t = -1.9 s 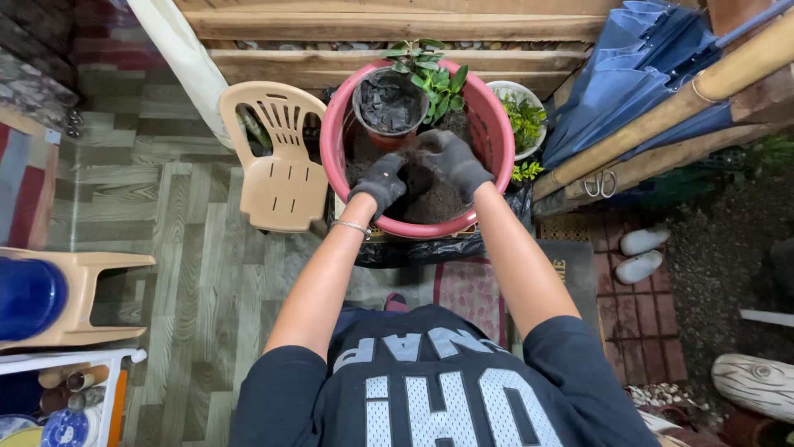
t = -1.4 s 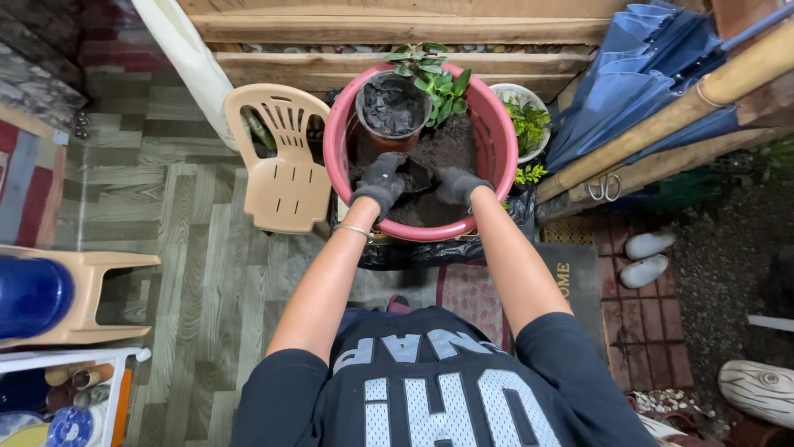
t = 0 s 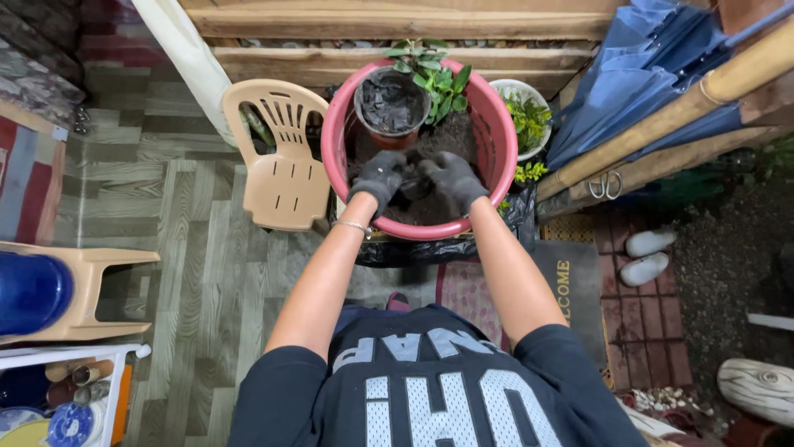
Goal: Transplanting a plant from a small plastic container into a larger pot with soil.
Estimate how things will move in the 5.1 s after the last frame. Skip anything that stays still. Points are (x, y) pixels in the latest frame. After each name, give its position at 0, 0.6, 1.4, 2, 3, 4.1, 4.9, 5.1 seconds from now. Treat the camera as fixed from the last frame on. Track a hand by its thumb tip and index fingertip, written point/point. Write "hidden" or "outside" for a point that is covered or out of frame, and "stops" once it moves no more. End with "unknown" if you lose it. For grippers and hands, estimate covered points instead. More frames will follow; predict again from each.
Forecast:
small black plastic nursery bag: (412, 178) (412, 180) (415, 184) (408, 179) (412, 178) (413, 163) (432, 153) (449, 133)
left hand: (401, 173)/(402, 160) (397, 183)/(410, 166) (398, 182)/(411, 161) (386, 168)/(396, 158) (395, 159)/(386, 151) (389, 155)/(394, 157) (402, 142)/(428, 144) (387, 146)/(415, 157)
right hand: (423, 166)/(428, 161) (432, 227)/(419, 218) (423, 174)/(434, 170) (429, 218)/(429, 212) (422, 153)/(425, 142) (414, 187)/(431, 136) (418, 182)/(444, 136) (436, 162)/(462, 119)

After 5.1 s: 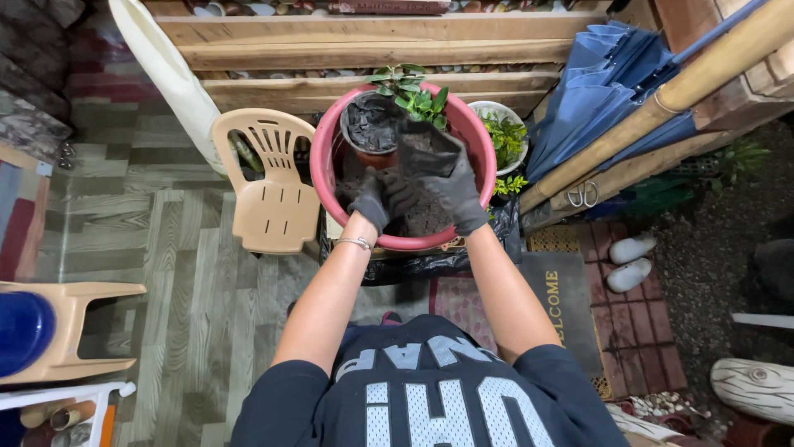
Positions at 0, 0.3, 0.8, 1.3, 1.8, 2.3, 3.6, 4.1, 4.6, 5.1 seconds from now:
small black plastic nursery bag: (427, 149) (404, 172) (420, 147) (426, 158) (397, 178) (387, 203) (389, 194) (390, 193) (395, 196) (388, 183)
left hand: (371, 166)/(397, 174) (385, 167)/(402, 162) (369, 162)/(379, 182) (369, 160)/(381, 180) (372, 168)/(398, 168) (365, 167)/(370, 168) (380, 193)/(375, 194) (377, 198)/(378, 184) (373, 194)/(370, 195) (372, 183)/(370, 180)
right hand: (417, 176)/(438, 135) (400, 200)/(426, 150) (402, 169)/(439, 126) (411, 173)/(444, 139) (405, 183)/(415, 154) (401, 187)/(399, 184) (421, 226)/(410, 224) (392, 173)/(386, 165) (406, 189)/(408, 180) (422, 111)/(432, 112)

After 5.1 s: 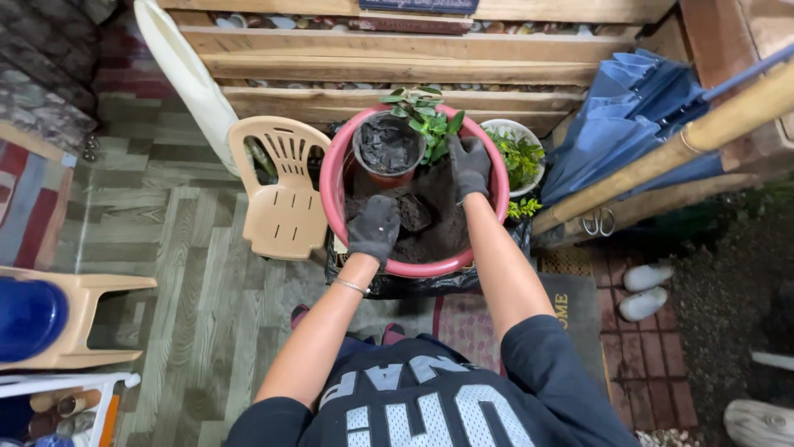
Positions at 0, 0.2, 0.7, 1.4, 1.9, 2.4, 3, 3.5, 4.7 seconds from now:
small black plastic nursery bag: (411, 212) (412, 215) (413, 221) (419, 230) (423, 234) (429, 239) (427, 236) (422, 238) (425, 230)
green broad-leaf seedling: (444, 130) (445, 138) (460, 171) (414, 208) (418, 213) (424, 224) (423, 219) (420, 226) (432, 213)
left hand: (395, 211)/(393, 207) (395, 209)/(392, 206) (393, 213)/(392, 208) (398, 228)/(398, 211) (403, 226)/(394, 207) (416, 230)/(416, 220) (416, 225)/(420, 215) (410, 222)/(412, 218) (405, 228)/(411, 217)
right hand: (452, 139)/(463, 141) (442, 149)/(452, 151) (470, 169)/(465, 170) (427, 216)/(432, 206) (436, 218)/(435, 211) (437, 231)/(442, 212) (428, 226)/(427, 216) (426, 233)/(425, 223) (429, 243)/(435, 192)

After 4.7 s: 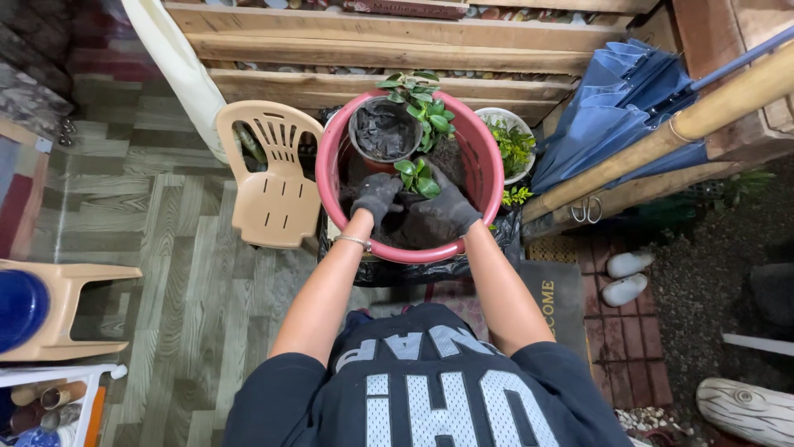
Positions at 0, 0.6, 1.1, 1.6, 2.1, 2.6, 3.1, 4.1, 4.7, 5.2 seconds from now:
green broad-leaf seedling: (417, 178) (406, 173) (423, 175) (424, 184) (421, 185) (420, 165) (420, 171) (421, 184) (425, 195) (420, 192)
left hand: (391, 200)/(397, 188) (384, 165)/(401, 170) (405, 174)/(413, 173) (408, 188)/(414, 181) (408, 194)/(414, 178) (405, 192)/(410, 161) (413, 195)/(406, 170) (406, 179)/(414, 176) (414, 197)/(417, 177) (409, 189)/(414, 179)
right hand: (414, 208)/(420, 159) (417, 204)/(418, 166) (437, 178)/(419, 174) (429, 181)/(420, 172) (427, 183)/(424, 175) (445, 187)/(427, 163) (427, 190)/(428, 174) (440, 175)/(424, 171) (421, 203)/(420, 178) (432, 183)/(424, 170)

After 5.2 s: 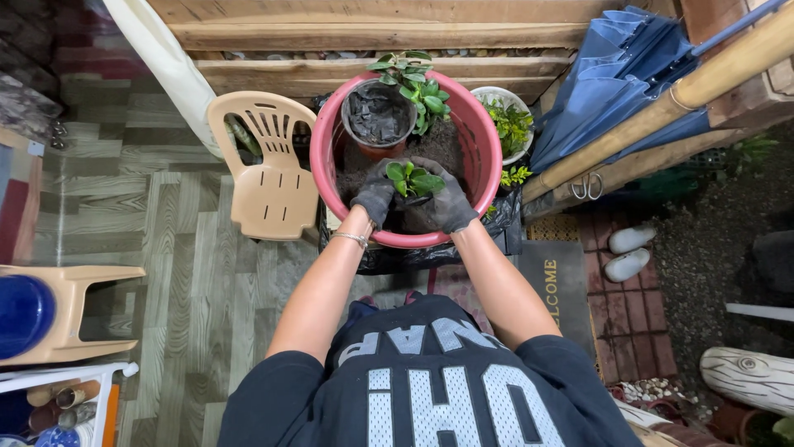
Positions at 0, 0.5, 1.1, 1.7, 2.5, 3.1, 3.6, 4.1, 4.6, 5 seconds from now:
small black plastic nursery bag: (412, 196) (413, 190) (392, 174) (390, 179) (396, 182) (392, 177) (394, 177) (389, 176) stops
green broad-leaf seedling: (411, 180) (414, 173) (384, 157) (387, 152) (399, 152) (402, 157) (408, 150) (412, 153) stops
left hand: (400, 178)/(404, 167) (402, 181)/(404, 159) (373, 161)/(384, 156) (381, 189)/(370, 168) (377, 156)/(403, 155) (375, 158)/(390, 155) (374, 153)/(401, 153) (374, 159)/(392, 155) (373, 160)/(378, 157) (372, 159)/(377, 153)
right hand: (421, 170)/(412, 158) (420, 170)/(402, 159) (434, 161)/(437, 156) (403, 183)/(409, 171) (421, 184)/(416, 177) (411, 178)/(411, 177) (421, 175)/(418, 169) (407, 179)/(406, 167) (404, 173)/(402, 170) (399, 181)/(406, 166)

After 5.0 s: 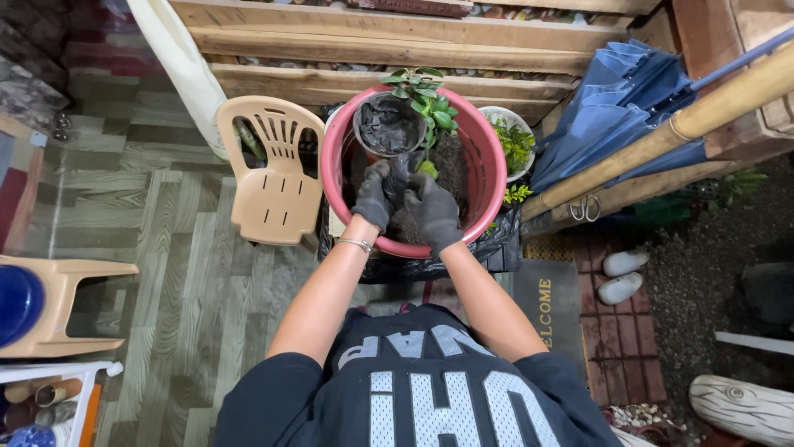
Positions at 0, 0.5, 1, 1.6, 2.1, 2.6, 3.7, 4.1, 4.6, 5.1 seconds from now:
small black plastic nursery bag: (398, 183) (403, 186) (411, 188) (419, 196) (416, 215) (416, 204) (404, 199) (404, 195) (402, 188) (403, 186)
green broad-leaf seedling: (427, 168) (415, 172) (417, 199) (422, 177) (420, 206) (428, 194) (413, 190) (411, 178) (413, 180) (403, 172)
left hand: (382, 167)/(387, 162) (386, 156)/(411, 156) (398, 159)/(420, 171) (389, 164)/(405, 164) (387, 160)/(419, 179) (402, 171)/(414, 173) (385, 157)/(410, 165) (378, 155)/(409, 161) (378, 156)/(406, 162) (385, 154)/(412, 156)
right hand: (409, 190)/(417, 176) (460, 158)/(459, 149) (438, 184)/(434, 166) (444, 175)/(442, 163) (418, 203)/(412, 184) (425, 183)/(424, 175) (425, 175)/(429, 169) (427, 182)/(424, 171) (433, 176)/(419, 163) (417, 176)/(409, 164)

